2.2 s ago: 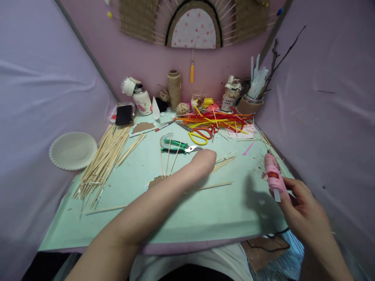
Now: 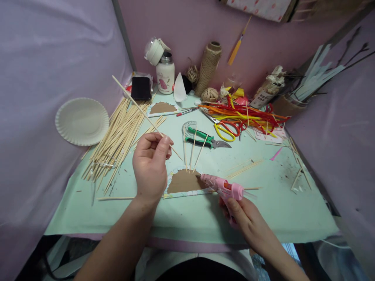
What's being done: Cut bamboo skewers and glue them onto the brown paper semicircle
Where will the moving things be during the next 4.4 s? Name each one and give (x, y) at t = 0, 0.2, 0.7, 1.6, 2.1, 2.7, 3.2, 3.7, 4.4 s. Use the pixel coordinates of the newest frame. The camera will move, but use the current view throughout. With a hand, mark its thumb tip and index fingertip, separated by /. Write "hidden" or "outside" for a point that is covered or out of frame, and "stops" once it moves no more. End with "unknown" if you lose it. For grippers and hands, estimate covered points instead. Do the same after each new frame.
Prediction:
pink hot glue gun: (226, 191) (226, 192) (227, 190) (228, 188) (228, 186) (273, 176) (293, 179) (307, 184) (307, 184)
bamboo skewer: (147, 118) (147, 118) (148, 118) (150, 119) (151, 119) (157, 121) (196, 139) (205, 150) (214, 161)
left hand: (169, 137)/(165, 141) (170, 137)/(164, 141) (169, 138)/(165, 141) (170, 138)/(166, 142) (170, 138)/(166, 142) (174, 139)/(170, 143) (200, 154)/(196, 157) (209, 174)/(210, 179) (188, 203)/(190, 163)
right hand: (225, 195)/(223, 212) (225, 195)/(223, 213) (227, 194)/(224, 212) (227, 191)/(226, 209) (228, 189)/(227, 207) (265, 185)/(262, 185) (288, 179)/(296, 179) (219, 178)/(205, 165) (219, 154)/(213, 157)

